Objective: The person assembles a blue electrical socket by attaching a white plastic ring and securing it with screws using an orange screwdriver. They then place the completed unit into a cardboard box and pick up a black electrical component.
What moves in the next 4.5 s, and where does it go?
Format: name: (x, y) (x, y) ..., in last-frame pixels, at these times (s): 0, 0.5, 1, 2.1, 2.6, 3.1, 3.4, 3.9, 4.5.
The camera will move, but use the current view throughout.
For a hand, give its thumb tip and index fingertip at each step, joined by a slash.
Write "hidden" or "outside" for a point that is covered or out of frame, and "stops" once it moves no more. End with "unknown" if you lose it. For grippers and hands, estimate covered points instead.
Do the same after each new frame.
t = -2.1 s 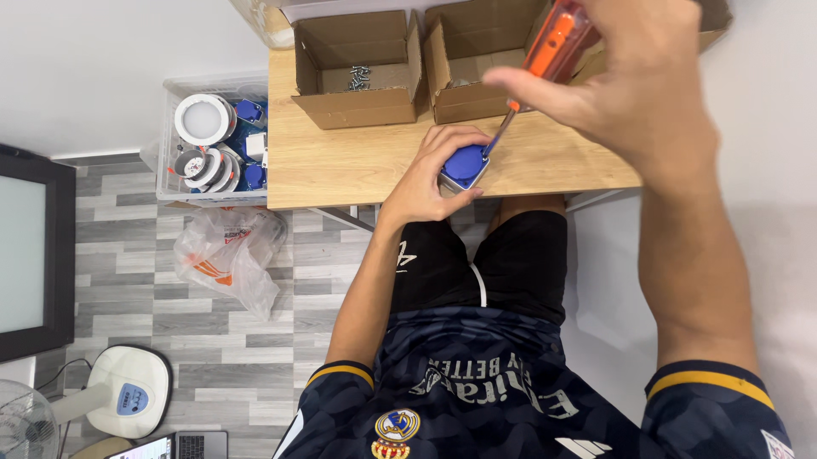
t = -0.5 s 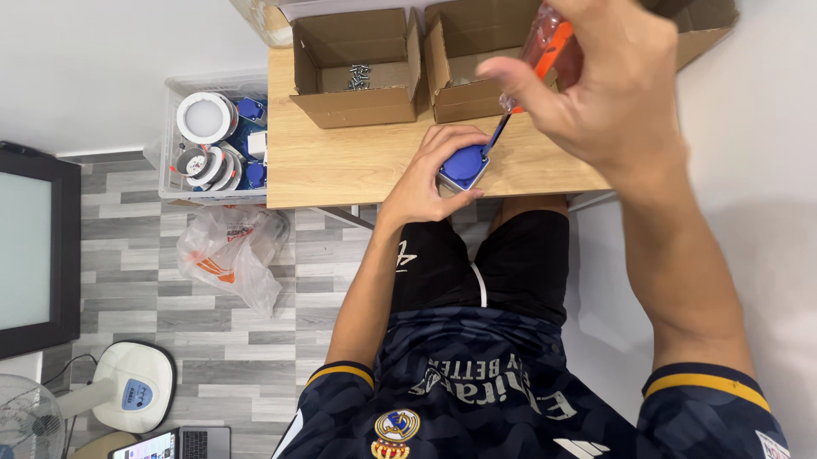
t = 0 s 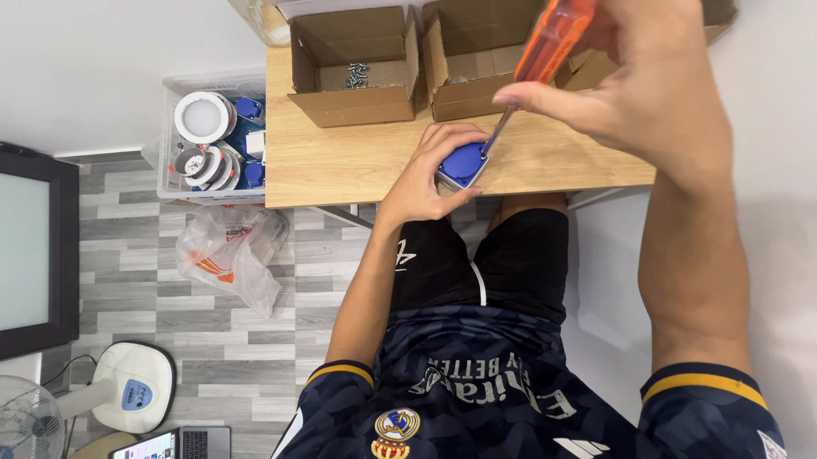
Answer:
orange-handled screwdriver: (536, 69) (536, 70) (536, 81) (534, 78) (518, 70) (526, 82) (524, 81) (525, 86) (511, 82)
right hand: (494, 99)/(551, 30) (453, 72)/(558, 12) (523, 96)/(524, 9) (504, 96)/(523, 16) (487, 61)/outside (506, 85)/(506, 18) (484, 71)/(519, 26) (499, 119)/(521, 24) (520, 99)/(498, 16)

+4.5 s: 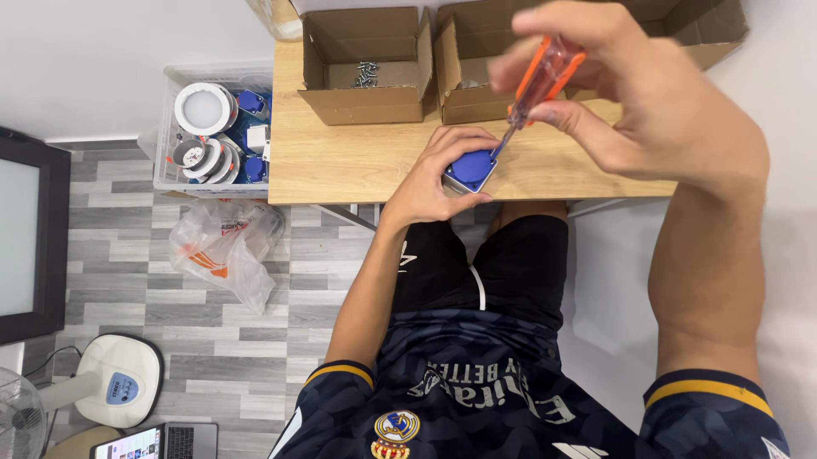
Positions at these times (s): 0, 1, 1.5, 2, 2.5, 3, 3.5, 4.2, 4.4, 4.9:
orange-handled screwdriver: (534, 89) (548, 96) (526, 90) (550, 59) (455, 44) (446, 4) (566, 44) (589, 214) (592, 223) (600, 232)
blue and white electrical socket: (470, 171) (473, 171) (472, 168) (468, 150) (468, 140) (470, 142) (469, 149) (474, 157) stops
small silver screw: hidden hidden hidden hidden (363, 39) (349, 16) (412, 20) (447, 198) (452, 208) (456, 215)
left hand: (496, 201)/(498, 147) (500, 205)/(491, 144) (496, 183)/(482, 138) (493, 163)/(467, 115) (494, 147)/(465, 104) (499, 151)/(466, 110) (492, 168)/(461, 115) (439, 209)/(443, 189) (447, 215)/(445, 191) (455, 214)/(454, 212)
right hand: (540, 106)/(526, 23) (547, 115)/(567, 25) (526, 111)/(557, 22) (600, 38)/(587, 31) (471, 51)/(483, 44) (470, 12)/outside (603, 51)/(659, 37) (639, 225)/(671, 217) (642, 235)/(675, 225) (651, 243)/(688, 232)

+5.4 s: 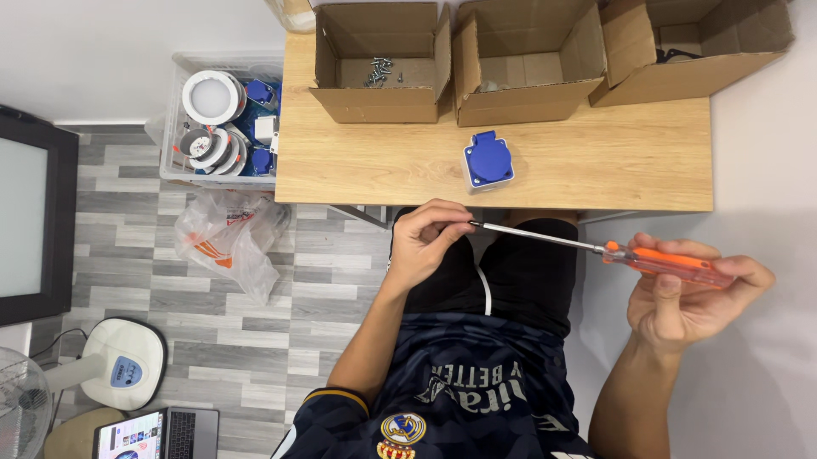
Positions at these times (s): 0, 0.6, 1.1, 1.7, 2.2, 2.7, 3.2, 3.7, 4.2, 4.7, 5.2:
orange-handled screwdriver: (619, 254) (687, 238) (675, 119) (633, 89) (616, 83) (609, 82) (606, 77) (609, 84) (595, 92) (580, 98) (565, 99)
blue and white electrical socket: (488, 161) (488, 161) (492, 174) (491, 178) stops
small silver screw: (470, 222) (506, 233) (540, 184) (540, 173) (540, 172) (543, 172) (541, 177) (531, 179) (529, 185) (513, 190) (512, 183)
left hand: (469, 227)/(469, 220) (502, 236)/(504, 218) (513, 195)/(517, 138) (518, 214)/(517, 159) (517, 221)/(520, 161) stops
right hand: (668, 271)/(719, 271) (736, 263)/(728, 212) (670, 101)/(789, 26) (612, 77)/outside (550, 99)/outside (566, 93)/(654, 21) (599, 74)/outside (567, 68)/outside (574, 66)/outside (552, 103)/(600, 10) (546, 55)/(586, 12)

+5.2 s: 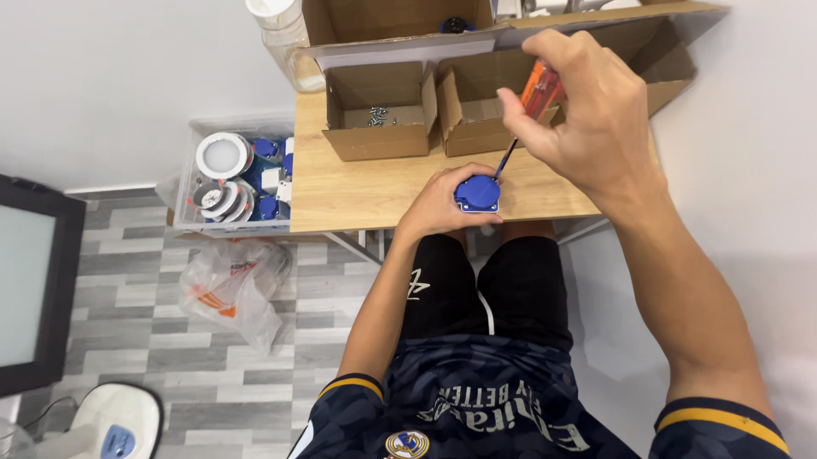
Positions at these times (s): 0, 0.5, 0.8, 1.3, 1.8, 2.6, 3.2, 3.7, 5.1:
orange-handled screwdriver: (527, 112) (536, 100) (539, 92) (544, 100) (548, 94) (539, 109) (547, 99) (537, 97) (541, 103)
small silver screw: (497, 179) (511, 150) (512, 141) (502, 140) (508, 124) (503, 137) (511, 125) hidden (508, 125)
right hand: (510, 84)/(531, 52) (541, 103)/(524, 52) (512, 94)/(523, 39) (496, 85)/(539, 42) (563, 99)/(530, 58) (498, 100)/(532, 66) (547, 107)/(532, 78) (496, 118)/(521, 53) (558, 110)/(526, 74)

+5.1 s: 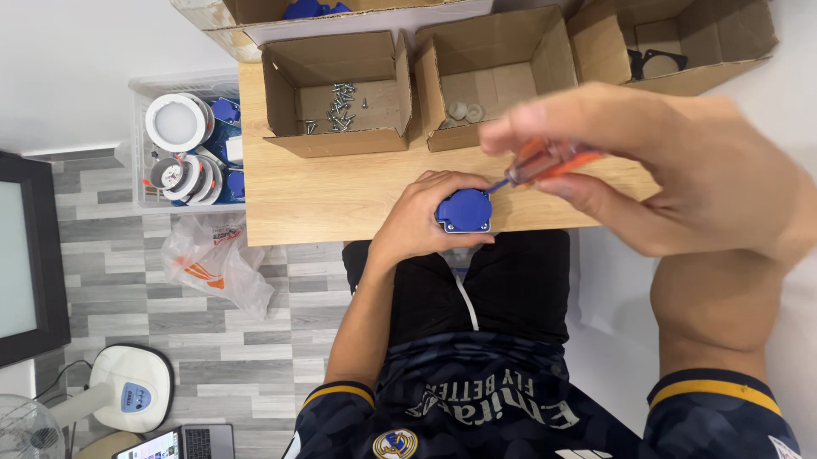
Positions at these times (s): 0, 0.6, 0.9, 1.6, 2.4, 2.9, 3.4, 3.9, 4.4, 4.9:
orange-handled screwdriver: (539, 164) (543, 164) (535, 154) (537, 154) (543, 161) (536, 175) (532, 179) (544, 156) (538, 149) (529, 151)
left hand: (493, 245)/(487, 188) (493, 245)/(487, 189) (490, 245)/(483, 181) (494, 245)/(487, 188) (491, 245)/(483, 185) (489, 245)/(476, 189) (493, 244)/(487, 188) (492, 245)/(486, 188) (495, 241)/(486, 186) (506, 219)/(471, 181)
right hand: (565, 172)/(519, 119) (493, 140)/(550, 96) (481, 174)/(524, 81) (495, 154)/(534, 93) (479, 178)/(530, 99) (452, 175)/(559, 126) (548, 185)/(521, 141) (482, 166)/(571, 99) (523, 173)/(562, 86) (479, 182)/(569, 97)

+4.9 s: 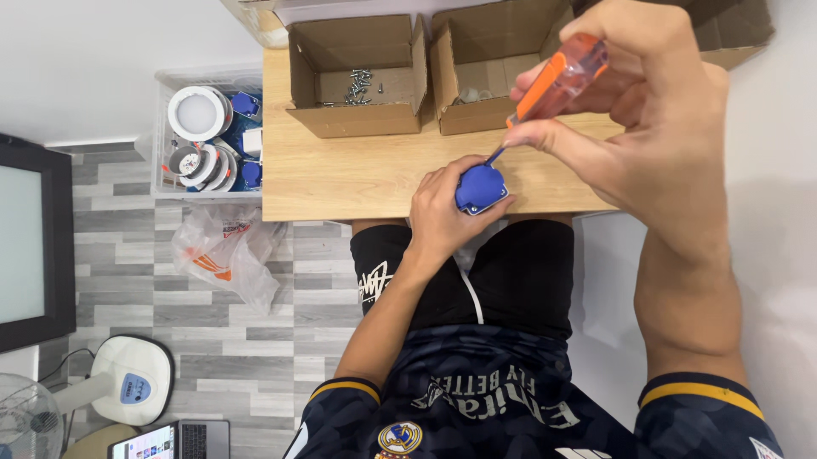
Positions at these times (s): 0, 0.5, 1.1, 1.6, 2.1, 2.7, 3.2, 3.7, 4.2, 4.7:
orange-handled screwdriver: (539, 99) (525, 128) (548, 93) (569, 86) (616, 60) (595, 129) (527, 157) (518, 161) stops
blue and white electrical socket: (480, 189) (474, 198) (480, 187) (488, 181) (488, 181) (473, 183) (376, 184) (173, 175) (214, 180) (223, 178)
left hand: (514, 199)/(481, 160) (511, 199)/(472, 167) (516, 197)/(478, 159) (520, 194)/(484, 154) (519, 194)/(485, 156) (486, 217)/(450, 165) (394, 219)/(362, 169) (153, 188)/(166, 151) (222, 172)/(206, 169) (162, 117)/(159, 115)
right hand: (492, 134)/(576, 42) (476, 110)/(550, 100) (529, 42)/(568, 55) (512, 90)/(598, 19) (601, 44)/outside (628, 116)/(681, 105) (543, 169)/(561, 146) (535, 170)/(554, 147) (529, 166)/(547, 146) (528, 164)/(547, 147)

